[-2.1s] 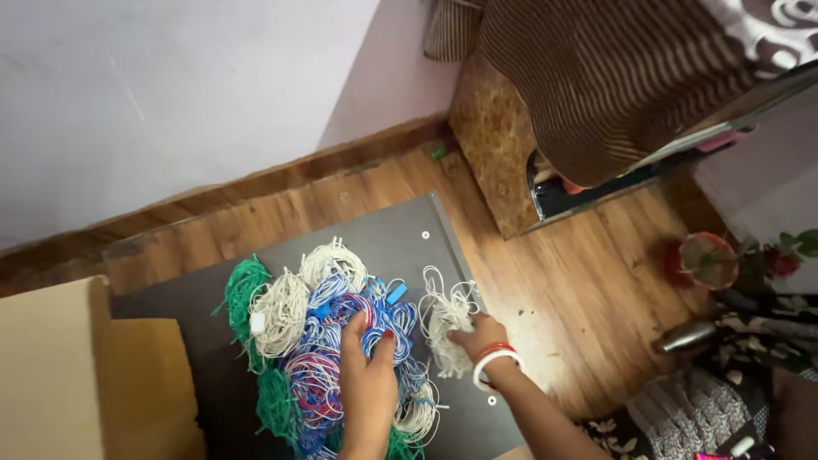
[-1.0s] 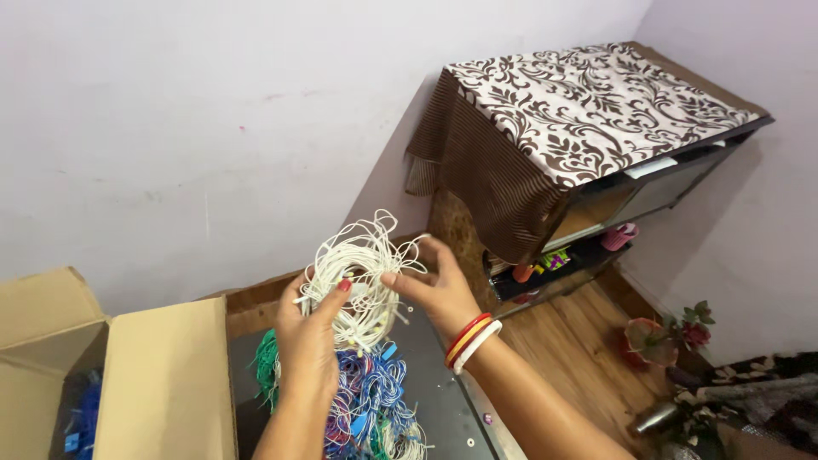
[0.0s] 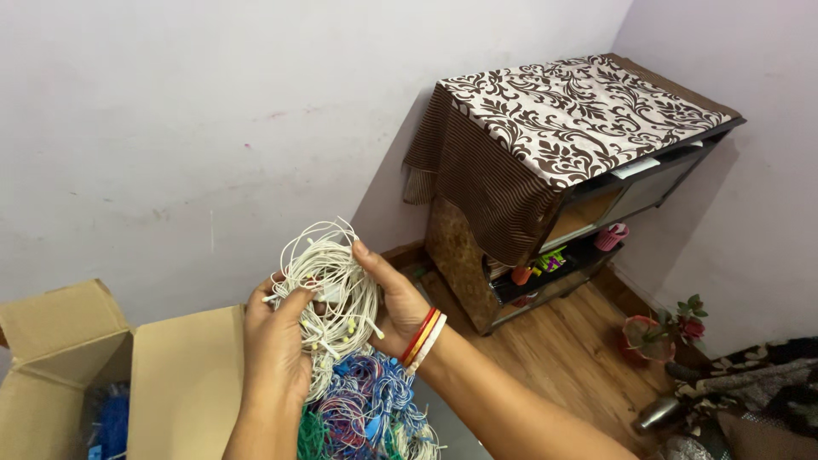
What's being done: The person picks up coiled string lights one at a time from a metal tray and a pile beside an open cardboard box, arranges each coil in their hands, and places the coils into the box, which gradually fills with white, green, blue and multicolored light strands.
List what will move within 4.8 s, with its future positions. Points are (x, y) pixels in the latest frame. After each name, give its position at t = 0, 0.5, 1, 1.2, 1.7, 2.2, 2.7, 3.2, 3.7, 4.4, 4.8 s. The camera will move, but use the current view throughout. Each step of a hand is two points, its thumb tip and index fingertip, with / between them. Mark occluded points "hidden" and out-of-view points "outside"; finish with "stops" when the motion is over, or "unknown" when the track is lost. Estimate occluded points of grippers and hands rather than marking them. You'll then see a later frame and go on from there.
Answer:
white string light coil: (329, 296) (276, 343) (201, 380) (182, 395) (141, 424) (94, 446) outside outside outside (212, 458) outside
left hand: (310, 285)/(294, 266) (254, 310)/(218, 294) (172, 353)/(152, 334) (144, 366)/(123, 349) (83, 391)/(105, 369) (51, 403)/(75, 380) (47, 437)/(56, 422) outside/(66, 453) outside/(62, 455) outside/(88, 455) outside/(84, 449)
right hand: (359, 242)/(324, 256) (302, 292)/(283, 291) (232, 330)/(246, 314) (214, 342)/(234, 323) (190, 368)/(217, 344) (147, 394)/(180, 360) (114, 433)/(151, 388) (166, 446)/(201, 412) outside/(166, 435) outside/(200, 450) outside/(159, 440)

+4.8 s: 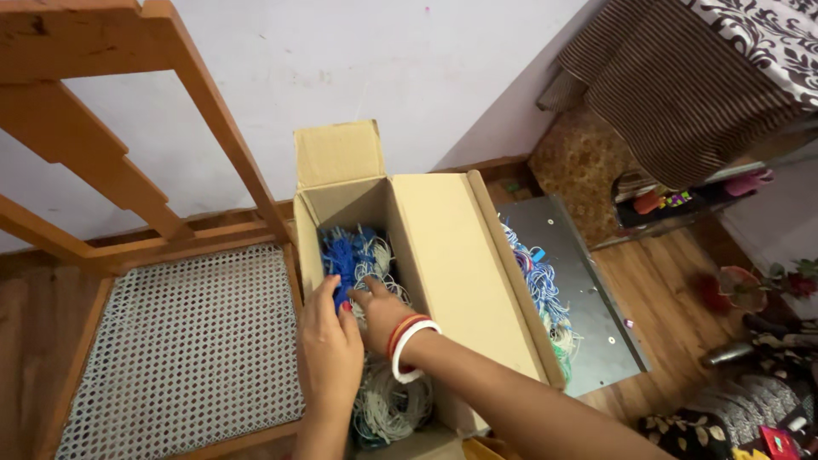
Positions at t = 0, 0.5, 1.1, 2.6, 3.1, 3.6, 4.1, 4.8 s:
white string light coil: (381, 310) (397, 329) stops
white string light coil with controller: hidden hidden hidden (440, 268) (439, 274) (465, 263) (528, 194) (496, 178)
left hand: (343, 307)/(331, 277) (360, 283)/(353, 263) (459, 231)/(451, 209) (467, 210)/(455, 184) (456, 233)/(444, 208) (460, 223)/(448, 201) (469, 187)/(447, 172) (469, 157)/(439, 127)
right hand: (348, 320)/(349, 286) (371, 280)/(364, 255) (483, 235)/(467, 223) (443, 261)/(453, 246) (451, 276)/(455, 248) (473, 260)/(482, 242) (562, 188)/(554, 167) (554, 167)/(534, 133)

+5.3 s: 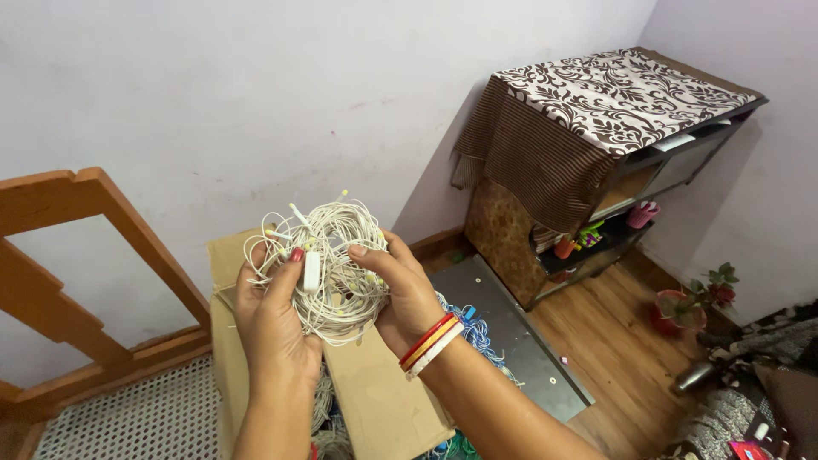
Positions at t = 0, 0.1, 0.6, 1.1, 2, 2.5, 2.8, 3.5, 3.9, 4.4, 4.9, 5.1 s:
white string light coil with controller: (327, 270) (323, 271) (319, 272) (314, 279) (310, 286) (308, 290) (308, 290) (308, 299) (306, 305) (281, 323) (286, 346) (285, 347)
left hand: (294, 257)/(275, 236) (290, 261)/(271, 239) (285, 261)/(269, 237) (280, 266)/(265, 247) (275, 273)/(257, 254) (273, 277)/(257, 259) (273, 276)/(254, 259) (269, 284)/(255, 266) (255, 290)/(267, 277) (211, 350)/(214, 339) (255, 381)/(248, 364) (261, 392)/(252, 371)
right hand: (358, 247)/(353, 228) (355, 251)/(351, 231) (350, 252)/(347, 231) (341, 262)/(343, 236) (336, 272)/(340, 240) (336, 276)/(340, 245) (336, 276)/(340, 243) (335, 289)/(341, 254) (330, 290)/(334, 261) (292, 312)/(301, 281) (292, 338)/(304, 309) (292, 354)/(297, 310)

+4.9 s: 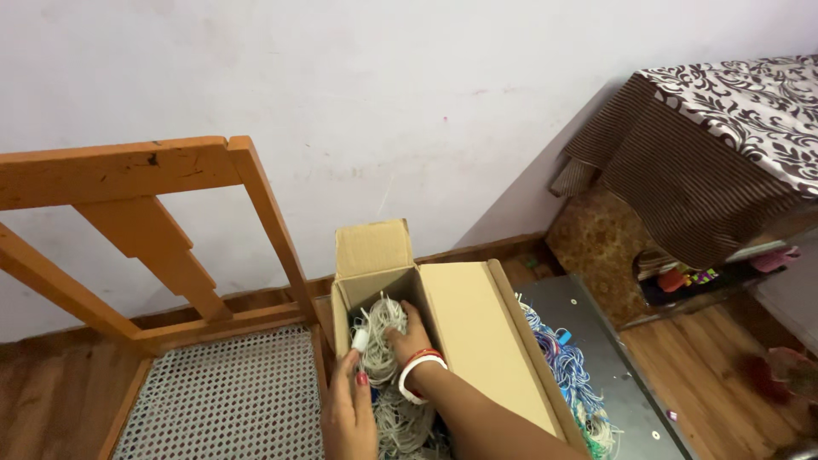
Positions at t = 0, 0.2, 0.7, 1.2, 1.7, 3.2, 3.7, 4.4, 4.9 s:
left hand: (359, 373)/(351, 352) (362, 384)/(353, 359) (358, 388)/(347, 359) (352, 383)/(339, 356) (362, 385)/(344, 355) (405, 362)/(392, 338) (525, 321)/(512, 300) (533, 395)/(497, 383) (517, 414)/(480, 403)
right hand: (386, 329)/(399, 300) (383, 345)/(393, 300) (362, 394)/(371, 341) (359, 390)/(356, 348) (409, 403)/(413, 392) (424, 393)/(417, 365) (557, 328)/(549, 317) (528, 375)/(522, 367) (473, 402)/(459, 382)

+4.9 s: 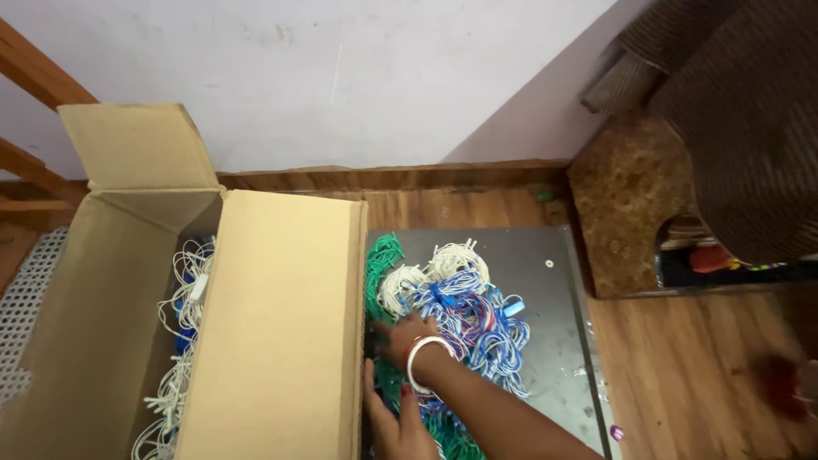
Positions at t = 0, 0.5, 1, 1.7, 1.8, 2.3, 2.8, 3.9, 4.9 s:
green string light bundle: (380, 307) (380, 292) (478, 322) outside outside outside outside outside hidden
left hand: (408, 389)/(368, 364) (418, 383)/(375, 355) (433, 321)/(394, 288) (459, 211)/(449, 198) (478, 213)/(477, 199) (492, 234)/(498, 206) (512, 235)/(521, 201) (519, 242)/(432, 186) (637, 265)/(500, 172)
right hand: (379, 353)/(376, 326) (391, 337)/(384, 324) (486, 302)/(460, 277) (721, 241)/(645, 244) (716, 235)/(628, 234) (675, 214)/(616, 228) (736, 219)/(611, 211) (661, 232)/(557, 225) (652, 251)/(535, 233)

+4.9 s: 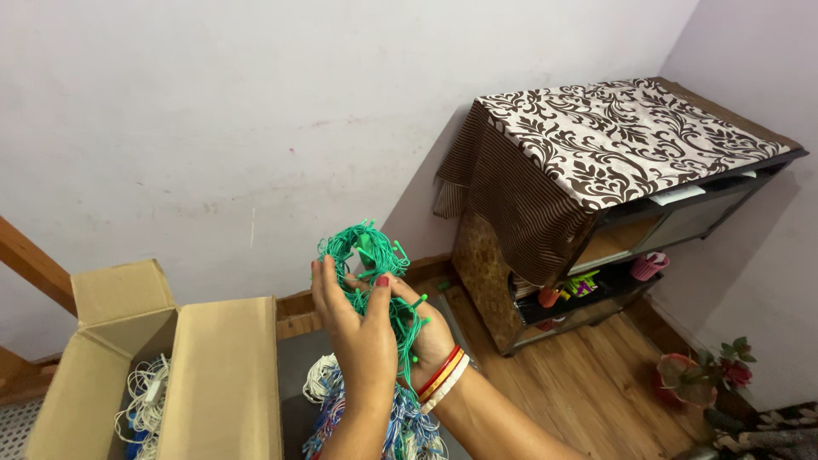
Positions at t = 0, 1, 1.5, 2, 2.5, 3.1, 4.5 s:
green string light bundle: (373, 281) (370, 280) (349, 286) (331, 298) (348, 303) (285, 324) (94, 423)
left hand: (384, 279)/(327, 257) (372, 291)/(327, 276) (373, 284)/(358, 269) (347, 289)/(327, 266) (357, 296)/(349, 273) (287, 307)/(292, 289) (38, 368)/(119, 336)
right hand: (389, 273)/(348, 280) (381, 292)/(364, 279) (361, 321)/(363, 285) (364, 321)/(391, 272) (369, 296)/(386, 252) (314, 310)/(325, 271) (60, 426)/(170, 333)

